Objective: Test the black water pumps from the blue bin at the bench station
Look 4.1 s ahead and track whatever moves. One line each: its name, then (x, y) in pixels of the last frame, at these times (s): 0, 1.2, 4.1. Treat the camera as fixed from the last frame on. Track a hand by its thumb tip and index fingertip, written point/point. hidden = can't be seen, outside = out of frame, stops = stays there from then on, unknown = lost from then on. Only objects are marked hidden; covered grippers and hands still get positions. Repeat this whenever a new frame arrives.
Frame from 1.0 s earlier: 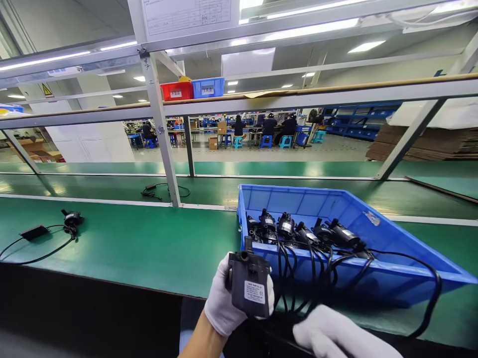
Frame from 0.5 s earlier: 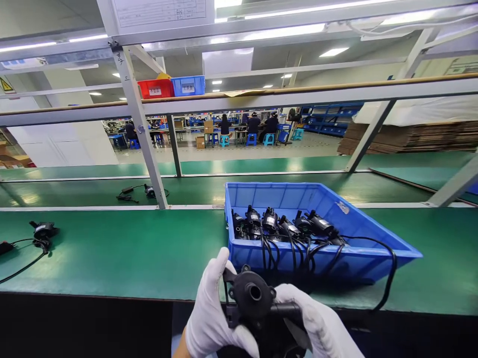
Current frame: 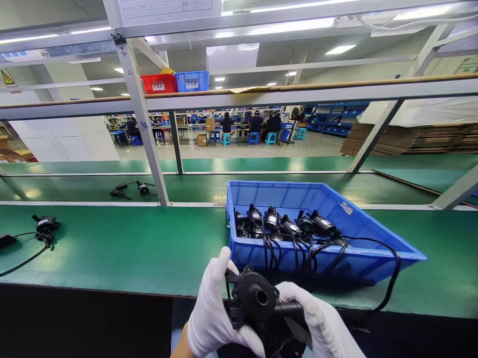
black water pump with cord and adapter: (255, 301) (246, 290) (217, 185)
left hand: outside/(223, 249) (193, 280)/(208, 250) (196, 177)/(192, 176)
right hand: (302, 307)/(265, 313) (263, 261)/(274, 302) (226, 181)/(229, 178)

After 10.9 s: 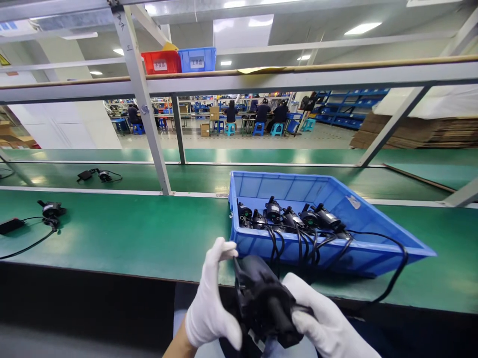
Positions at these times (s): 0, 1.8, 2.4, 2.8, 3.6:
black water pump with cord and adapter: (261, 296) hidden (213, 152) (204, 175) (202, 166)

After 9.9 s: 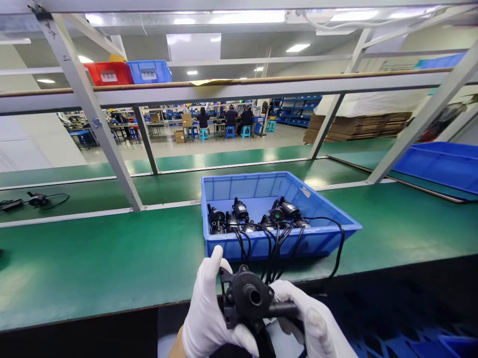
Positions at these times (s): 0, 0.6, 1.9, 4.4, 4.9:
black water pump with cord and adapter: (249, 298) (247, 295) (237, 288) (168, 183) (92, 200)
black water pump with cord and adapter: (240, 210) (240, 210) (240, 210) (240, 210) (235, 200)
left hand: outside/(213, 250) outside/(214, 244) (230, 311)/(225, 255) (157, 183)/(150, 181) (207, 175)/(208, 175)
right hand: (309, 314)/(266, 321) (300, 314)/(261, 319) (251, 280)/(265, 307) (167, 189)/(171, 187) (237, 195)/(242, 195)

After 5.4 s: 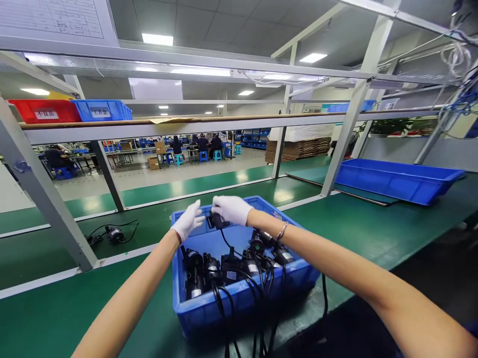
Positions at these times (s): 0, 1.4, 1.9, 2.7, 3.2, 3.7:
left hand: (203, 198)/(207, 203) (178, 357)/outside outside outside/(179, 346) outside/(183, 328) outside/(186, 331)

